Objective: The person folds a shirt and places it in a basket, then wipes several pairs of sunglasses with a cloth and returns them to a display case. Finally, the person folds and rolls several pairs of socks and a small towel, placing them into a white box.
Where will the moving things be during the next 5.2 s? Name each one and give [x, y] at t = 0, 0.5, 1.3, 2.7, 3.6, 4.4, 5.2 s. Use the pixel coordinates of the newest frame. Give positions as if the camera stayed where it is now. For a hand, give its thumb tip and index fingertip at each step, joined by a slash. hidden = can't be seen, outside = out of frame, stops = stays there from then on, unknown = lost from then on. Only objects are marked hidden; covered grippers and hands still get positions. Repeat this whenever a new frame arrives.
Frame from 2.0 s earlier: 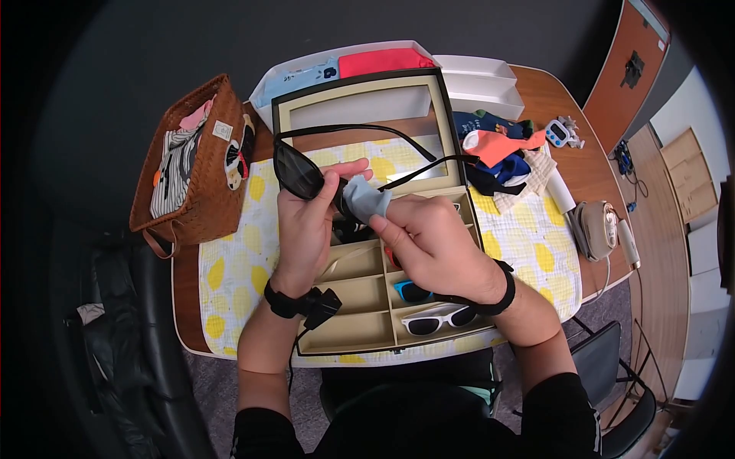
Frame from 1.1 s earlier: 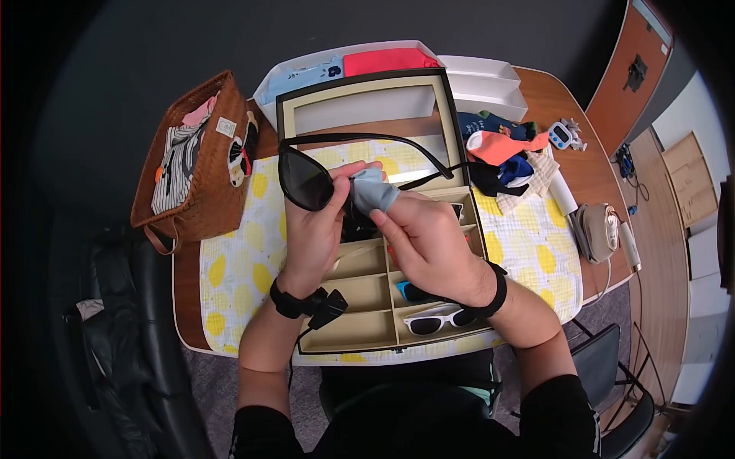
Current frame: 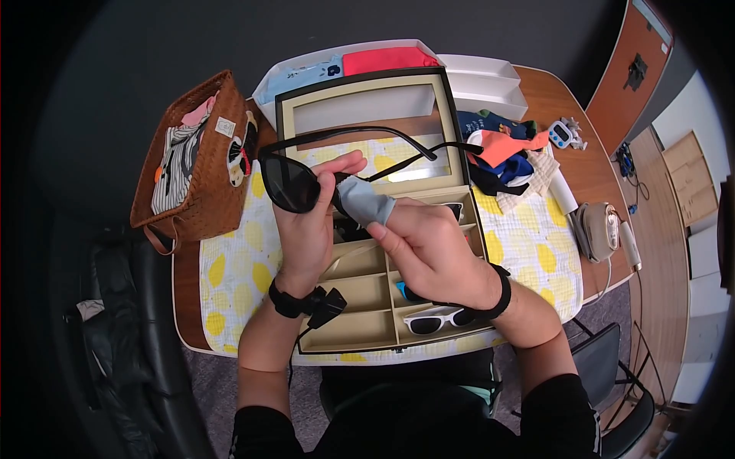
black sunglasses: [322, 188] [339, 200] [332, 194] [319, 186] [338, 190] [327, 187] [314, 180]
light blue cleaning cloth: [366, 202] [377, 194] [371, 190] [363, 200] [371, 191] [370, 190] [418, 186]
left hand: [327, 171]/[348, 160] [349, 180]/[367, 165] [338, 171]/[356, 162] [322, 166]/[341, 154] [341, 177]/[362, 168] [331, 170]/[354, 163] [313, 166]/[331, 152]
right hand: [374, 232]/[389, 239] [382, 206]/[380, 216] [377, 212]/[388, 221] [374, 221]/[379, 226] [376, 213]/[385, 223] [378, 211]/[385, 220] [435, 184]/[441, 183]

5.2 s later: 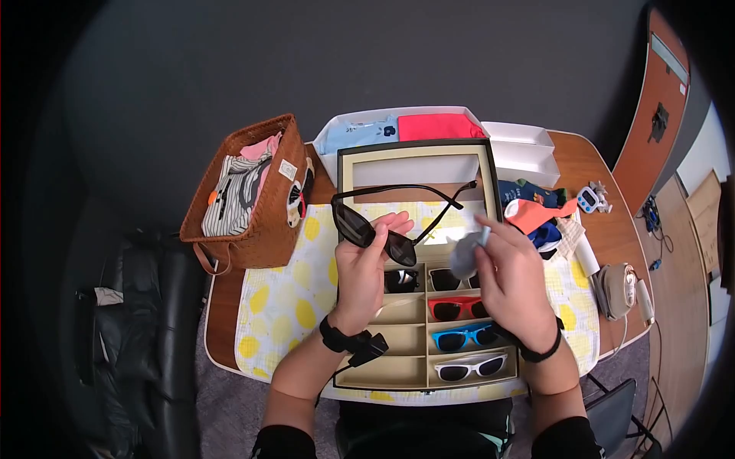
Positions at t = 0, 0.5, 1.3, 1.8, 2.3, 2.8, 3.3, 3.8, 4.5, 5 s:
black sunglasses: [377, 236] [397, 244] [417, 241] [383, 274] [387, 363] [390, 370] [382, 368] stops
black sunglasses: [394, 281] [394, 281] [394, 281] [394, 281] [394, 281] [394, 281] [395, 285] [386, 253] [402, 236] [413, 252]
light blue cleaning cloth: [466, 252] [426, 285] [436, 292] [542, 232] [546, 241] [546, 245] [537, 252] [533, 254] [421, 274] [450, 247]
left hand: [380, 225]/[394, 215] [405, 238]/[412, 224] [422, 250]/[429, 240] [382, 289]/[386, 273] [381, 371]/[386, 359] [384, 379]/[387, 358] [379, 289]/[380, 275] [377, 259]/[371, 255] [398, 239]/[397, 236] [409, 256]/[410, 251]
right hand: [480, 252]/[484, 251] [437, 288]/[443, 285] [446, 281]/[448, 278] [560, 214]/[548, 220] [565, 231]/[554, 224] [566, 232]/[555, 227] [557, 238]/[546, 236] [544, 245]/[541, 245] [438, 284]/[437, 273] [465, 256]/[467, 248]

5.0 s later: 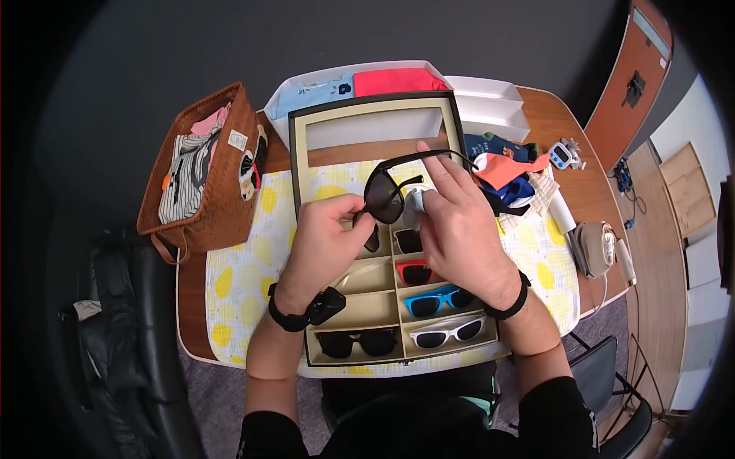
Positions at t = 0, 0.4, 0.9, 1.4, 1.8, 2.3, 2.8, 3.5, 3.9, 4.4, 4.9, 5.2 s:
black sunglasses: [373, 215] [367, 207] [325, 179] [327, 157] [352, 164] [370, 170] [377, 181] [349, 163] [360, 168] [387, 181] [378, 174] [368, 168]
light blue cleaning cloth: [415, 207] [390, 233] [415, 196] [427, 201] [426, 189] [392, 211] [393, 210] [383, 226] [407, 205] [400, 211] [392, 209] [387, 217]
left hand: [370, 219]/[372, 214] [365, 205]/[371, 202] [321, 177]/[334, 177] [304, 169]/[340, 148] [372, 218]/[366, 149] [392, 226]/[377, 156] [400, 255]/[392, 174] [380, 235]/[358, 149] [383, 246]/[367, 157] [400, 260]/[397, 182] [396, 245]/[385, 169] [395, 234]/[379, 156]
right hand: [432, 216]/[435, 206] [413, 245]/[413, 231] [431, 202]/[436, 199] [431, 175]/[420, 181] [433, 184]/[421, 185] [403, 255]/[399, 233] [405, 257]/[397, 233] [405, 267]/[399, 244] [421, 239]/[409, 218] [410, 243]/[410, 235] [406, 251]/[402, 237] [402, 256]/[399, 232]

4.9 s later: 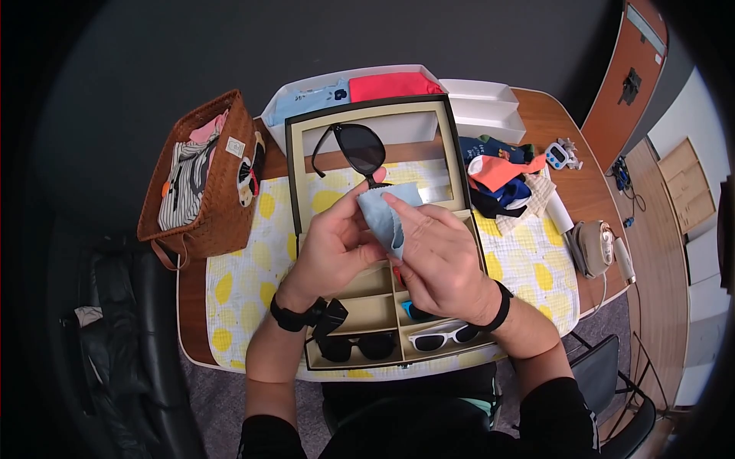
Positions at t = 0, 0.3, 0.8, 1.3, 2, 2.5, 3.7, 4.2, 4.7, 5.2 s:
black sunglasses: [371, 179] [360, 173] [347, 168] [340, 167] [340, 171] [375, 182] [374, 179] [351, 176] [375, 203] [383, 211]
light blue cleaning cloth: [386, 213] [381, 221] [377, 222] [380, 225] [384, 222] [396, 205] [400, 194] [414, 193] [433, 181] [396, 197]
left hand: [391, 248]/[379, 174] [389, 237]/[372, 161] [385, 231]/[357, 155] [381, 223]/[352, 152] [382, 225]/[349, 152] [397, 252]/[386, 175] [392, 246]/[380, 172] [323, 178]/[359, 171] [361, 201]/[390, 212] [375, 216]/[395, 219]
right hand: [400, 255]/[396, 240] [397, 259]/[393, 236] [394, 264]/[388, 245] [395, 264]/[390, 243] [395, 261]/[391, 238] [406, 243]/[404, 221] [412, 227]/[410, 208] [428, 187]/[431, 201] [443, 172]/[439, 189] [405, 233]/[400, 204]

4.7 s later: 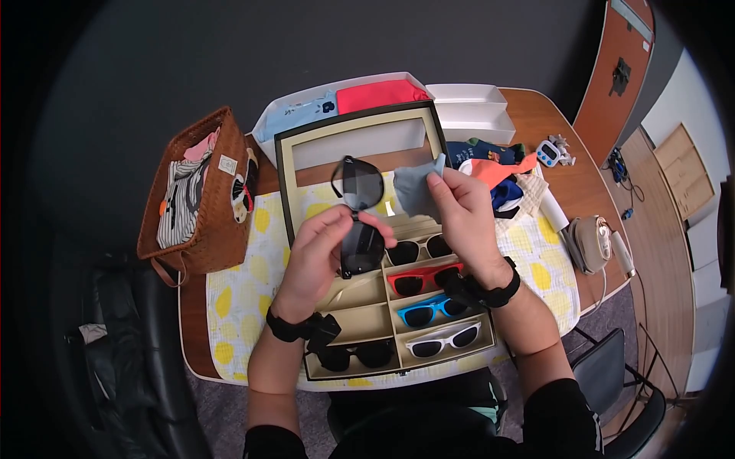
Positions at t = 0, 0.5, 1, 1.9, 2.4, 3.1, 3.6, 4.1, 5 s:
black sunglasses: [359, 215] [369, 222] [378, 234] [367, 224] [392, 239] [368, 229] [365, 225] [361, 222] [384, 235]
light blue cleaning cloth: [418, 189] [379, 208] [396, 191] [375, 219] [406, 189] [373, 219] [369, 221] [370, 219] [394, 195]
left hand: [346, 213]/[375, 223] [361, 227]/[381, 229] [370, 239]/[388, 250] [361, 229]/[383, 217] [389, 254]/[395, 257] [363, 233]/[382, 213] [361, 231]/[380, 206] [352, 223]/[376, 218] [379, 248]/[391, 253]
right hand: [428, 179]/[425, 196] [391, 243]/[383, 214] [405, 221]/[398, 192] [390, 250]/[382, 229] [409, 218]/[398, 187] [384, 253]/[375, 231] [386, 254]/[375, 231] [387, 252]/[376, 228] [402, 227]/[391, 188]

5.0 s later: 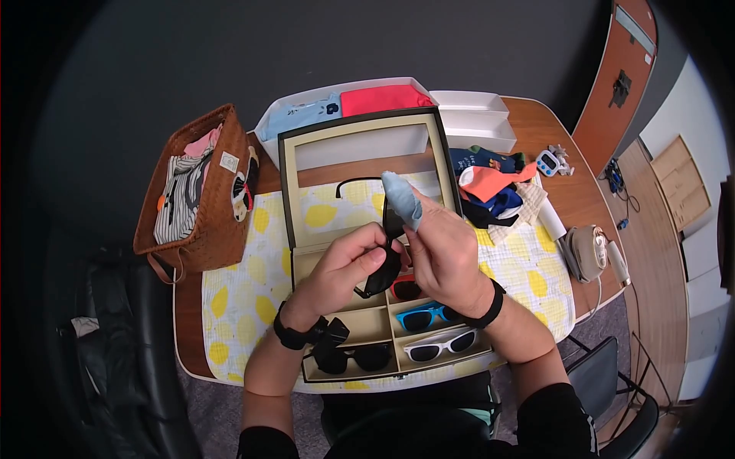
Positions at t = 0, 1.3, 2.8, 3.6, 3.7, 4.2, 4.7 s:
black sunglasses: [389, 239] [384, 236] [385, 236] [372, 228] [374, 233] [384, 238] [394, 243]
light blue cleaning cloth: [402, 200] [394, 208] [403, 194] [390, 213] [388, 221] [394, 214] [405, 201]
left hand: [385, 252]/[396, 256] [383, 248]/[396, 247] [377, 239]/[395, 253] [364, 232]/[382, 234] [366, 236]/[381, 234] [381, 242]/[393, 237] [394, 258]/[397, 258]
right hand: [408, 231]/[400, 193] [399, 240]/[396, 220] [414, 219]/[412, 209] [406, 237]/[400, 228] [405, 244]/[399, 235] [404, 243]/[396, 226] [415, 231]/[407, 216]

